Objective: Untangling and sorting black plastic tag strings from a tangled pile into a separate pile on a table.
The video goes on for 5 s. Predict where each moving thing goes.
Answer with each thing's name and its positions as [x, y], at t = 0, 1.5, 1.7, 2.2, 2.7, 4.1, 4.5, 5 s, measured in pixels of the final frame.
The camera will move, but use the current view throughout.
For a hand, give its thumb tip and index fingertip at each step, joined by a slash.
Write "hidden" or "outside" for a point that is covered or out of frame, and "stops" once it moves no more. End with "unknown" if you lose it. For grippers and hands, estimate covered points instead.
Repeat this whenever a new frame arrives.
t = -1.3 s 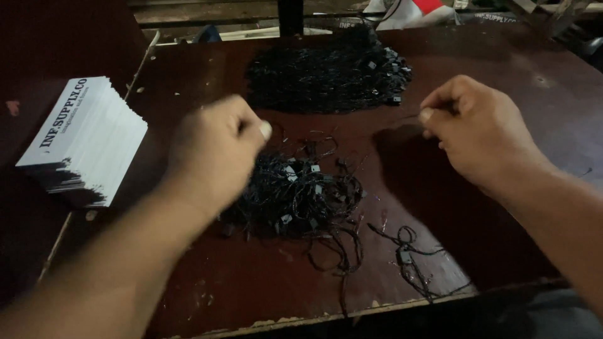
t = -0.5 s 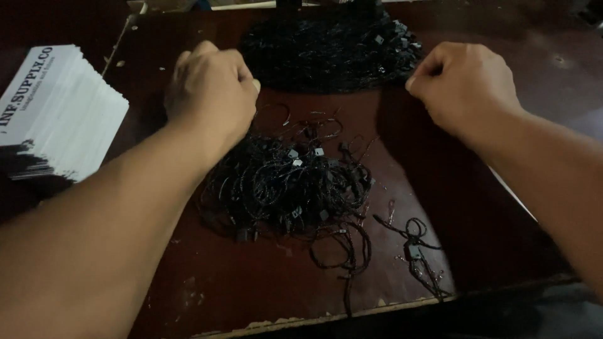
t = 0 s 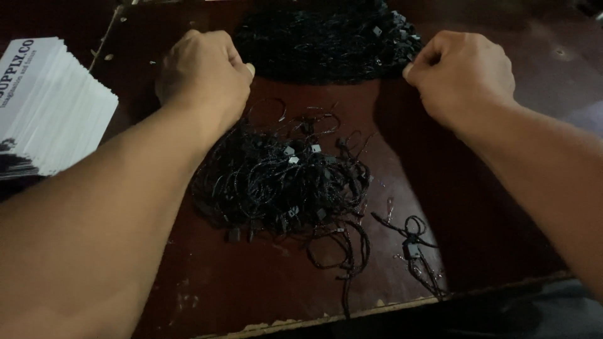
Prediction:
tangled pile of black tag strings: [281, 181] [281, 181] [303, 187] [304, 174] [301, 172] [307, 167] [307, 172] [310, 163]
left hand: [248, 67]/[240, 78] [281, 83]/[262, 112] [307, 145]/[289, 132] [291, 131]/[282, 138] [284, 117]/[275, 119] [271, 129]/[284, 140] [279, 120]/[299, 137] [279, 141]/[291, 131]
right hand: [409, 69]/[414, 76] [346, 136]/[335, 113] [336, 116]/[324, 100] [336, 142]/[352, 143] [347, 149]/[343, 144] [326, 150]/[324, 125] [317, 142]/[311, 127] [335, 115]/[335, 117]

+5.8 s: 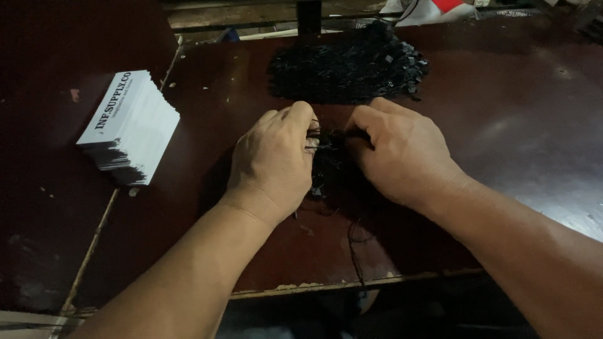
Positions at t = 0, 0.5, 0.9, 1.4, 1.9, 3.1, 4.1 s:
tangled pile of black tag strings: [326, 162] [341, 163] [344, 144] [340, 160] [321, 181] stops
black tag string: hidden hidden [351, 132] [372, 95] [410, 107] [417, 114] [373, 103]
left hand: [301, 138]/[309, 138] [324, 149]/[323, 144] [357, 155]/[338, 114] [352, 119]/[342, 139] [372, 100]/[357, 44] [409, 106]/[370, 36] [304, 98]/[301, 111]
right hand: [352, 141]/[348, 134] [369, 119]/[350, 119] [357, 121]/[369, 126] [393, 71]/[385, 66] [427, 76]/[422, 81] [433, 96]/[423, 80] [449, 99]/[437, 103]

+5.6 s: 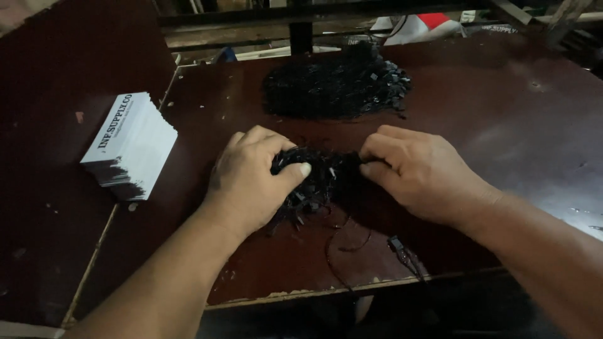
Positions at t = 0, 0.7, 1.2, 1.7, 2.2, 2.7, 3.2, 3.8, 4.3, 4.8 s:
tangled pile of black tag strings: [309, 184] [305, 180] [302, 180] [302, 181] [302, 182] [303, 181] [296, 183] stops
black tag string: hidden [357, 148] [359, 151] [353, 155] [358, 154] [359, 153] [356, 152] [384, 83] [379, 86] [353, 115]
left hand: [304, 167]/[296, 156] [298, 161]/[291, 154] [297, 161]/[290, 154] [297, 161]/[289, 152] [297, 161]/[289, 152] [298, 161]/[290, 153] [329, 140]/[311, 93] [322, 109]/[327, 116] [364, 82]/[351, 94] [282, 108]/[277, 124]
right hand: [365, 166]/[369, 165] [387, 146]/[376, 144] [386, 148]/[382, 145] [375, 156]/[380, 156] [383, 155]/[374, 148] [386, 150]/[378, 146] [377, 150]/[371, 140] [445, 58]/[452, 53] [404, 77]/[403, 100] [424, 117]/[424, 126]

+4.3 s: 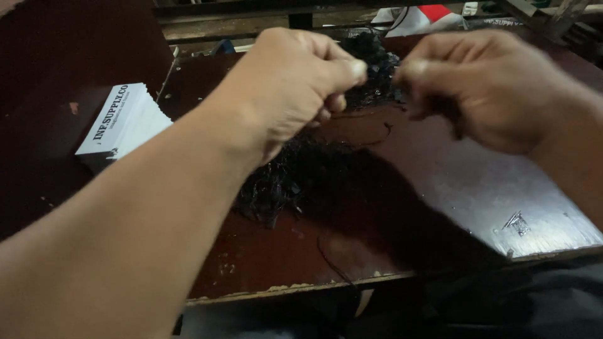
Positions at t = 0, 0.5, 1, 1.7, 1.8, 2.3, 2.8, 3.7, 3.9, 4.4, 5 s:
tangled pile of black tag strings: [287, 177] [287, 177] [287, 177] [287, 177] [287, 177] [314, 171] [311, 167] [307, 172] [289, 174] stops
black tag string: [381, 75] [353, 106] [335, 106] [335, 105] hidden hidden hidden hidden hidden hidden hidden
black tag string: hidden hidden hidden hidden hidden hidden [356, 144] [358, 139] [360, 121] [380, 98] [386, 78]
left hand: [366, 70]/[352, 83] [281, 98]/[276, 114] [264, 100]/[266, 109] [265, 92]/[263, 95] [262, 93]/[260, 99] [315, 156]/[292, 131] [310, 162]/[295, 142] [308, 145]/[290, 122] [354, 126]/[333, 72] [339, 127]/[339, 134] [367, 99]/[361, 112]
right hand: [406, 66]/[405, 91] [426, 109]/[425, 118] [405, 102]/[405, 107] [407, 83]/[411, 91] [409, 90]/[411, 97] [358, 169]/[354, 152] [381, 140]/[373, 143] [387, 136]/[373, 134] [367, 104]/[352, 96] [423, 65]/[420, 71] [405, 51]/[402, 52]

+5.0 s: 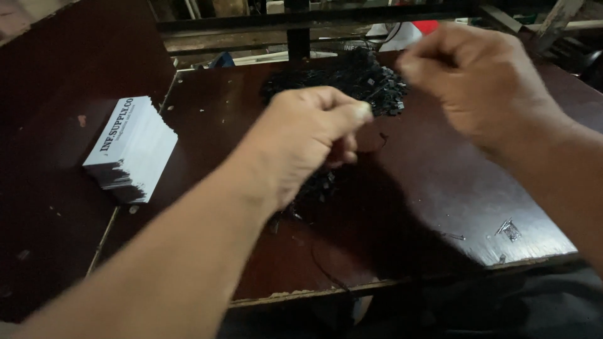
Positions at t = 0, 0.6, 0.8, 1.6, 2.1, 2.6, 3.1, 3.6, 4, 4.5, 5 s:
tangled pile of black tag strings: [309, 193] [309, 193] [309, 193] [309, 193] [309, 193] [309, 193] [300, 178] [298, 179] [284, 185] stops
black tag string: [386, 92] [356, 118] [353, 122] [334, 116] hidden hidden hidden hidden hidden hidden hidden
black tag string: hidden hidden hidden hidden hidden hidden [353, 153] [357, 150] [348, 144] [364, 96] [358, 104]
left hand: [368, 113]/[363, 124] [280, 121]/[268, 140] [282, 119]/[276, 133] [273, 108]/[270, 114] [266, 106]/[266, 113] [297, 143]/[284, 147] [298, 163]/[284, 152] [297, 160]/[283, 149] [284, 132]/[278, 116] [324, 109]/[324, 126] [291, 124]/[293, 111]
right hand: [403, 67]/[400, 68] [433, 108]/[432, 116] [426, 117]/[427, 126] [397, 107]/[400, 108] [409, 100]/[410, 107] [356, 164]/[355, 162] [377, 148]/[379, 148] [383, 140]/[376, 143] [378, 141]/[366, 128] [405, 80]/[399, 71] [426, 84]/[414, 78]

